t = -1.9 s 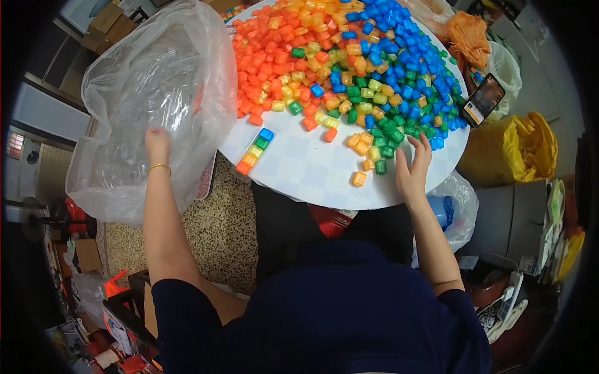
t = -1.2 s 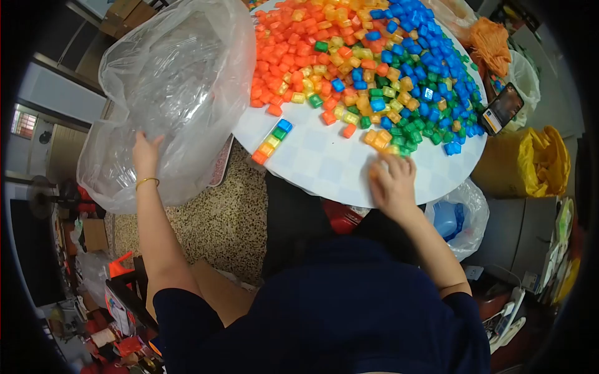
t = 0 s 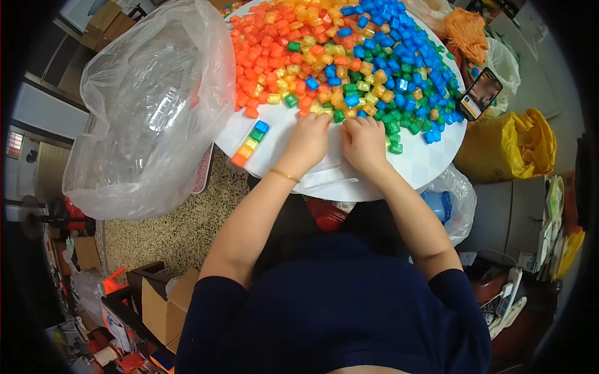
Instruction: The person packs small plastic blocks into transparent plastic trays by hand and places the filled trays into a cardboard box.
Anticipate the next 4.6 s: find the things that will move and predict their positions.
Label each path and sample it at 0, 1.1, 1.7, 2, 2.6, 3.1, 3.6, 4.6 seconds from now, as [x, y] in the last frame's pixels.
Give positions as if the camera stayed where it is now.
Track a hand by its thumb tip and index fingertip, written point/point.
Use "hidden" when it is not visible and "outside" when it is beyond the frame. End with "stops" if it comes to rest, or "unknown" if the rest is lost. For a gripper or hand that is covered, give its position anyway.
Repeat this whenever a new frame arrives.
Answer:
clear plastic tray: [328, 175] [329, 171] [319, 156] [340, 161] [338, 161] [285, 149] [249, 142] [249, 142]
red block: hidden [306, 177] hidden hidden hidden hidden [236, 160] [236, 160]
orange block: hidden [323, 173] hidden hidden hidden hidden [242, 151] [242, 151]
yellow block: hidden [382, 142] [381, 138] [365, 139] [325, 144] [285, 150] [248, 142] [248, 142]
green block: hidden hidden hidden [348, 157] [338, 159] [293, 141] [254, 133] [254, 133]
blue block: hidden hidden hidden hidden [403, 141] [302, 130] [260, 123] [260, 123]
left hand: [329, 131]/[326, 121] [314, 185]/[311, 176] [319, 177]/[320, 154] [333, 182]/[339, 152] [342, 180]/[345, 156] [291, 158]/[282, 143] [177, 120]/[166, 112] [146, 117]/[144, 116]
right hand: [344, 133]/[347, 130] [394, 139]/[401, 138] [381, 142]/[395, 128] [339, 168]/[351, 148] [397, 148]/[402, 143] [374, 155]/[394, 134] [376, 158]/[375, 145] [453, 320]/[454, 335]

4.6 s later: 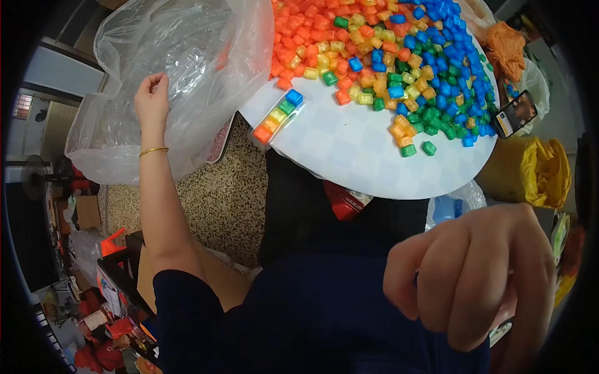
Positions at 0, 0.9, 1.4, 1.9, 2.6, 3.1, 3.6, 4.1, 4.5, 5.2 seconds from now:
clear plastic tray: hidden hidden hidden [291, 172] [344, 192] [340, 184] [339, 167] [373, 173] stops
clear plastic tray: hidden hidden hidden hidden [363, 199] [358, 190] [378, 134] stops
red block: hidden hidden hidden hidden hidden hidden [345, 97] [345, 95] [354, 109] [353, 124]
left hand: [164, 76]/[162, 75] [181, 89]/[170, 87] [169, 102]/[162, 96] [285, 136]/[286, 125] [346, 188]/[341, 148] [341, 192]/[339, 153] [348, 164]/[334, 146] [344, 99]/[343, 86] [336, 103]/[341, 92] [352, 137]/[353, 120]
right hand: [489, 353]/[487, 365] [485, 352]/[489, 364] [414, 230]/[401, 202] [377, 177]/[378, 159] [358, 205]/[349, 200] [353, 200]/[350, 197] [365, 170]/[361, 150] [402, 122]/[401, 121] [401, 120]/[404, 123] [389, 124]/[390, 113]

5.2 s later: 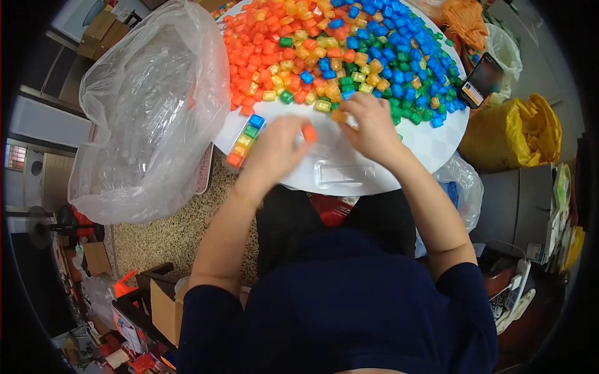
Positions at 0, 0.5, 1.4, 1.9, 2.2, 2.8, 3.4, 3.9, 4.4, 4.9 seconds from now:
clear plastic tray: [344, 173] [334, 172] [344, 161] [341, 170] [345, 168] [349, 166] [327, 163] [250, 139] stops
clear plastic tray: [316, 146] [316, 146] [316, 146] [316, 146] [316, 146] [316, 146] [316, 146] [315, 126] [348, 172] [340, 168]
red block: [309, 133] [326, 171] hidden hidden hidden hidden hidden hidden hidden hidden
yellow block: [322, 106] [325, 114] hidden hidden hidden hidden [326, 163] hidden hidden hidden
green block: hidden hidden [374, 148] [355, 163] [357, 163] [361, 162] [338, 157] hidden hidden hidden
blue block: hidden hidden [360, 116] [362, 115] [369, 122] [371, 119] [348, 151] [261, 123] hidden hidden
left hand: [312, 145]/[309, 130] [328, 188]/[331, 174] [344, 176]/[351, 157] [349, 184]/[348, 153] [351, 183]/[349, 155] [353, 184]/[359, 155] [327, 170]/[322, 147] [259, 152]/[232, 123] [333, 191]/[329, 179] [338, 134]/[333, 120]
right hand: [347, 124]/[345, 114] [330, 124]/[331, 106] [370, 121]/[373, 118] [359, 120]/[365, 117] [374, 134]/[375, 127] [366, 119]/[375, 115] [373, 165]/[370, 143] [325, 127]/[324, 108] [376, 143]/[376, 133] [351, 127]/[354, 120]

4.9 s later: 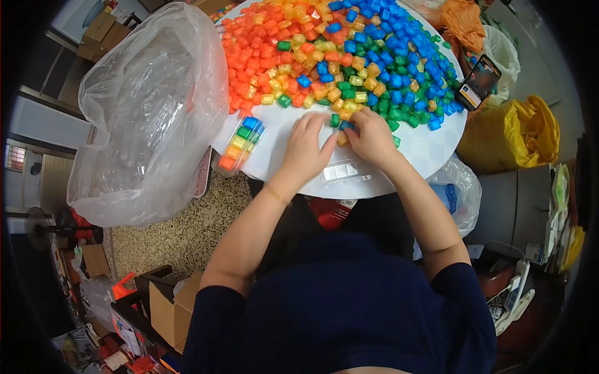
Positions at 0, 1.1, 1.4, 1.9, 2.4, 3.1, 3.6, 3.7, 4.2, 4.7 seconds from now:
clear plastic tray: [239, 143] [239, 143] [239, 143] [239, 143] [239, 143] [239, 143] [239, 143] [239, 143] [236, 138] [245, 131]
clear plastic tray: [247, 147] [247, 147] [247, 147] [247, 147] [247, 147] [247, 147] [247, 147] [247, 147] [248, 142] [256, 137]
clear plastic tray: [341, 172] [341, 172] [341, 172] [344, 176] [350, 171] [348, 170] [333, 170] [334, 168] [240, 140] [245, 140]
red block: hidden hidden [319, 121] [333, 170] hidden hidden hidden hidden hidden hidden
orange block: hidden hidden [361, 143] [346, 166] [336, 171] hidden hidden hidden hidden hidden
yellow block: hidden hidden hidden hidden [359, 114] [342, 169] [330, 169] [331, 169] hidden hidden
blue block: [345, 125] [342, 126] [340, 126] [340, 126] [340, 126] [340, 126] [347, 148] [350, 162] [250, 127] hidden
green block: [335, 121] [310, 138] [308, 139] stops
left hand: [336, 137]/[331, 123] [312, 141]/[309, 132] [316, 122]/[311, 109] [333, 171]/[331, 156] [343, 188]/[345, 173] [347, 185]/[354, 161] [336, 185]/[341, 165] [337, 184]/[342, 163] [251, 149]/[223, 118] [252, 153]/[238, 129]
right hand: [348, 131]/[352, 123] [316, 115]/[314, 112] [351, 106]/[351, 97] [345, 163]/[344, 149] [364, 120]/[366, 112] [362, 168]/[366, 157] [348, 158]/[346, 143] [354, 169]/[350, 154] [348, 168]/[346, 164] [347, 171]/[346, 170]

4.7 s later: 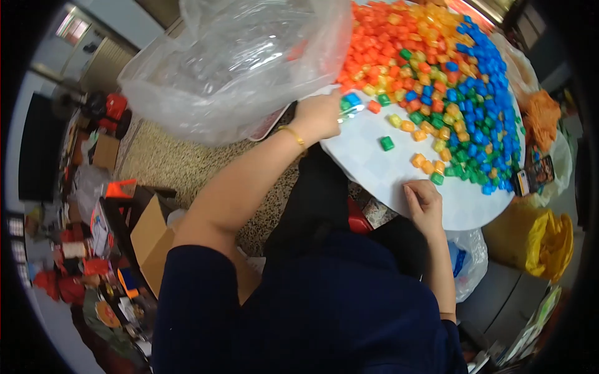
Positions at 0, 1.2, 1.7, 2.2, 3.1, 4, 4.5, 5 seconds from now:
clear plastic tray: [337, 106] [209, 286] hidden hidden hidden hidden hidden hidden
clear plastic tray: [343, 116] [217, 283] hidden hidden hidden hidden hidden hidden
clear plastic tray: [342, 112] [211, 283] hidden hidden hidden hidden hidden hidden
clear plastic tray: hidden hidden hidden hidden [373, 168] [377, 176] stops
red block: [374, 107] [374, 107] [374, 107] [374, 107] [374, 107] [370, 166] [370, 171] [370, 176]
orange block: hidden hidden hidden hidden [413, 124] [386, 166] [382, 171] [379, 175]
yellow block: [394, 121] [394, 121] [394, 121] [394, 121] [394, 121] [394, 121] [403, 136] [411, 144]
green block: [387, 143] [387, 143] [387, 143] [387, 143] [387, 143] [387, 143] [387, 143] [405, 144]
left hand: [333, 128]/[330, 100] [207, 281]/[206, 282] [201, 278]/[199, 280] [195, 134]/[195, 125] [372, 169]/[384, 143] [368, 180]/[372, 168] [378, 186]/[384, 177] [370, 188]/[375, 173]
right hand: [409, 189]/[407, 188] [387, 163]/[386, 164] [382, 174]/[382, 174] [374, 186]/[376, 186] [417, 183]/[420, 176] [388, 168]/[399, 166] [396, 142]/[404, 135] [403, 148]/[414, 137]

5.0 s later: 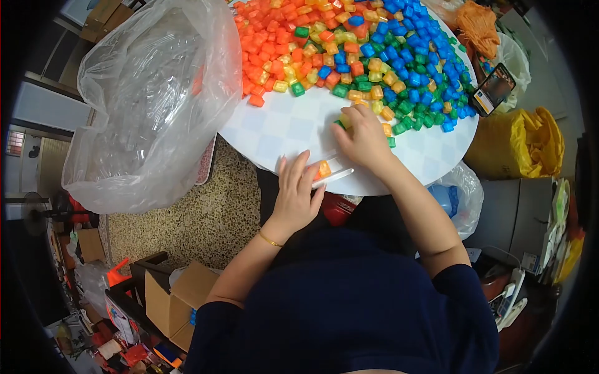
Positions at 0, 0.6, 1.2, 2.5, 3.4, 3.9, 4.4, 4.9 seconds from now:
clear plastic tray: [326, 172] [330, 168] [327, 172] [336, 156] [275, 135] stops
clear plastic tray: hidden hidden hidden hidden hidden [155, 111] [268, 155] [341, 163]
red block: [315, 173] hidden hidden hidden [260, 151] stops
orange block: [324, 168] [341, 160] [326, 169] hidden [267, 142] stops
yellow block: [345, 121] [345, 118] [341, 119] hidden [275, 134] stops
green block: [338, 124] [337, 128] [336, 128] [340, 148] [282, 126] stops
blue block: hidden hidden [448, 128] [446, 136] [290, 117] stops
left hand: [321, 184]/[318, 169] [332, 188]/[337, 168] [331, 185]/[334, 161] [341, 170]/[346, 145] [169, 108]/[156, 100] [156, 121]/[150, 118] [241, 148]/[240, 144] [258, 100]/[253, 91]
right hand: [338, 128]/[345, 112] [349, 124]/[352, 113] [337, 129]/[345, 107] [440, 133]/[446, 127] [360, 128]/[370, 96] [382, 137]/[386, 124] [393, 127]/[393, 122] [364, 123]/[363, 116]

